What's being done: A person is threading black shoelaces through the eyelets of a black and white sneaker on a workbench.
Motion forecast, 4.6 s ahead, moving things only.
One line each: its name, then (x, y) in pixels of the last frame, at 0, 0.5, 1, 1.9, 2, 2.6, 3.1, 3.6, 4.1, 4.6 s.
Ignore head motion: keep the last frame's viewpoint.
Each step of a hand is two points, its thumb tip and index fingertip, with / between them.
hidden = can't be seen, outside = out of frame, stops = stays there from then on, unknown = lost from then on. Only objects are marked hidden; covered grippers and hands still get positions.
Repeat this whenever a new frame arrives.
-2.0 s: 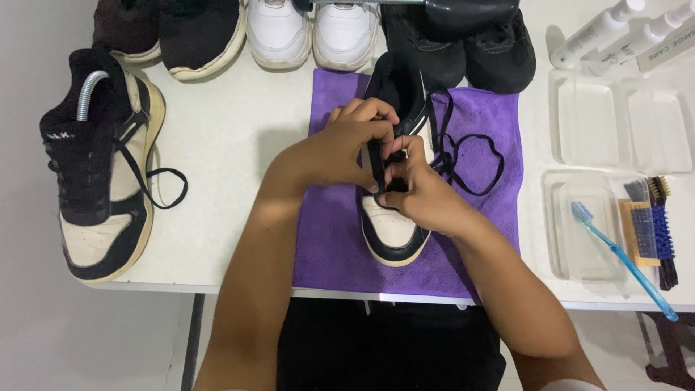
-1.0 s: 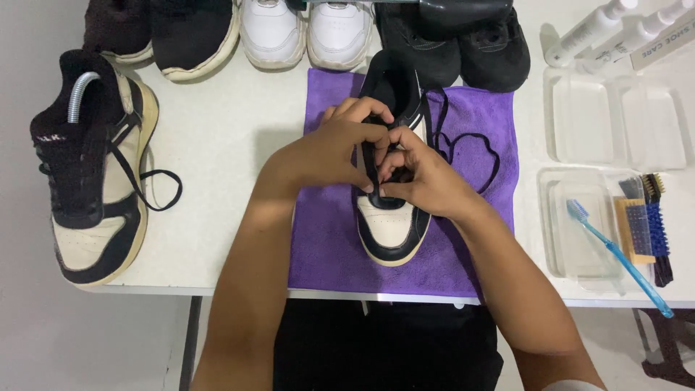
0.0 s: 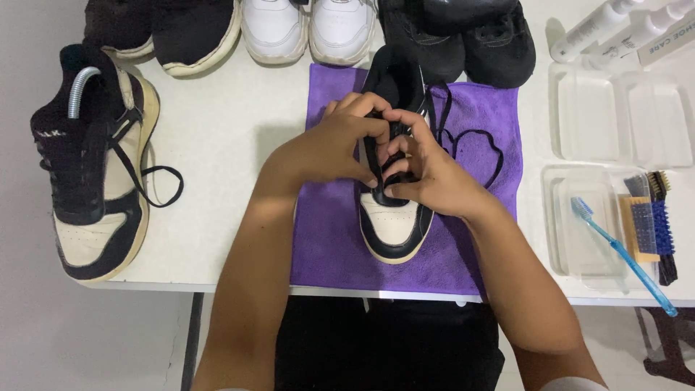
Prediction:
right hand: (386, 197)/(383, 115) (383, 193)/(378, 124) (385, 203)/(378, 127) (381, 202)/(382, 134) (378, 197)/(378, 130) (389, 197)/(381, 128) (383, 196)/(376, 132) (382, 194)/(380, 128) (382, 198)/(378, 132) (377, 196)/(374, 131)

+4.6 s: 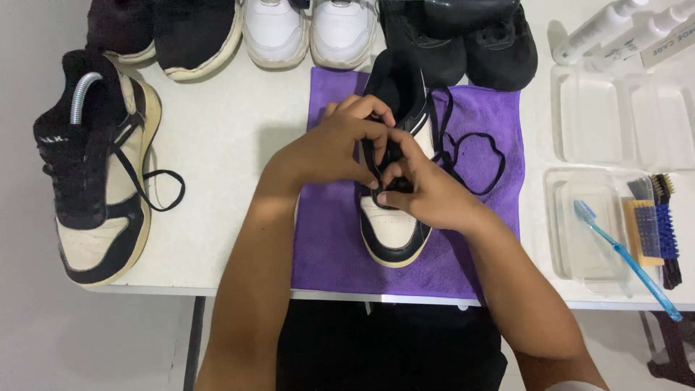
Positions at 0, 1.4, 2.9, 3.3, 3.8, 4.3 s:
left hand: (381, 189)/(374, 163) (379, 187)/(377, 162) (380, 186)/(370, 163) (380, 186)/(371, 161) (384, 183)/(378, 160) (374, 204)/(385, 191)
right hand: (379, 199)/(375, 135) (384, 196)/(378, 135) (381, 193)/(374, 142) (382, 196)/(375, 150) (384, 202)/(386, 154) (383, 207)/(379, 169)

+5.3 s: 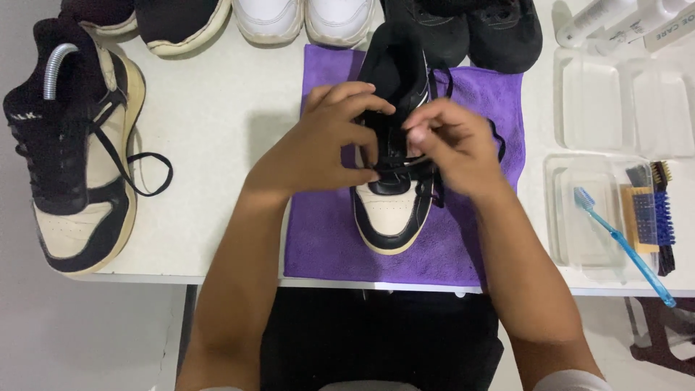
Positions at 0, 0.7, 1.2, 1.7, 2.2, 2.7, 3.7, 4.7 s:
black shoelace: (418, 160) (443, 139) (443, 141) (441, 143) (436, 144) (446, 143) (459, 129) (422, 123)
left hand: (378, 179)/(370, 166) (243, 46)/(256, 52) (353, 106)/(367, 105) (236, 45)/(244, 36) (328, 108)/(339, 111) (399, 158)/(385, 148) (408, 153)/(395, 136) (413, 136)/(421, 110)
right hand: (413, 134)/(408, 126) (475, 88)/(470, 84) (454, 155)/(462, 155) (486, 146)/(490, 141) (455, 120)/(457, 112) (477, 87)/(482, 86) (519, 91)/(517, 87) (423, 123)/(429, 119)

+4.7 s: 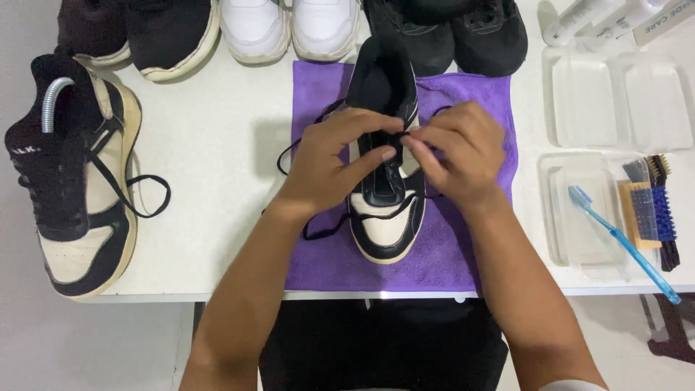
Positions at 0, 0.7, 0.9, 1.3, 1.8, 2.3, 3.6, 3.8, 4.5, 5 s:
black shoelace: (404, 134) (340, 158) (323, 206) (372, 168) (379, 176) (386, 176) (385, 157) (386, 155) (379, 154) (388, 153)
left hand: (396, 147)/(401, 121) (313, 119)/(317, 107) (356, 153)/(366, 139) (382, 169)/(389, 169) (388, 181)/(393, 177) (396, 187)/(396, 176) (385, 154)/(386, 129) (386, 152)/(391, 131) (396, 149)/(403, 144) (384, 150)/(388, 153)
right hand: (405, 134)/(411, 129) (399, 167)/(411, 153) (413, 198)/(408, 202) (382, 184)/(411, 179) (404, 179)/(410, 189) (413, 177)/(413, 189) (387, 153)/(390, 156) (392, 144)/(390, 152) (414, 132)/(416, 149) (395, 147)/(390, 144)

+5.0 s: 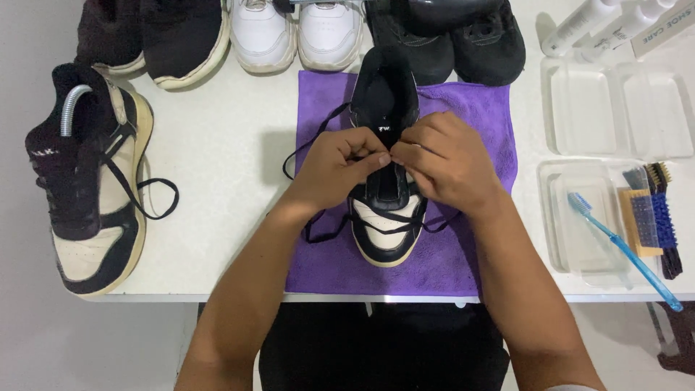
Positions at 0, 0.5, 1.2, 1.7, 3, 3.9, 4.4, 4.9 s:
black shoelace: (389, 159) (398, 157) (404, 164) (388, 207) stops
left hand: (385, 156)/(390, 159) (393, 158)/(396, 154) (403, 164)/(408, 155) (392, 181)/(395, 182) (399, 184)/(402, 182) (390, 189)/(393, 192) (394, 182)/(392, 184) (399, 185)/(400, 186)
right hand: (396, 153)/(391, 150) (401, 152)/(406, 164) (407, 159)/(409, 167) (420, 194)/(416, 179) (415, 188)/(412, 172) (405, 198)/(403, 182) (406, 192)/(411, 183) (405, 185)/(414, 177)

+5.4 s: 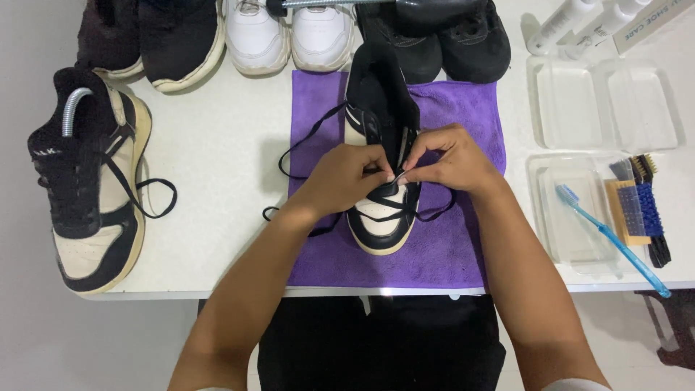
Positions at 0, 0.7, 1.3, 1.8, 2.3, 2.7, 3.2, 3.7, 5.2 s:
black shoelace: (378, 200) (379, 200) (379, 200) (378, 200) (380, 201) (378, 201) (380, 211) stops
left hand: (390, 174)/(389, 175) (391, 177)/(395, 175) (389, 182)/(394, 183) (391, 175)/(397, 176) (385, 189)/(395, 185) (391, 184)/(397, 182) (396, 180)/(401, 178) (394, 182)/(401, 180) (399, 183)/(401, 175)
right hand: (397, 181)/(405, 171) (400, 181)/(405, 170) (402, 181)/(405, 167) (399, 181)/(403, 168) (403, 183)/(406, 167) (400, 182)/(402, 164) (411, 190)/(418, 177) (412, 190)/(414, 184) (411, 192)/(424, 196)

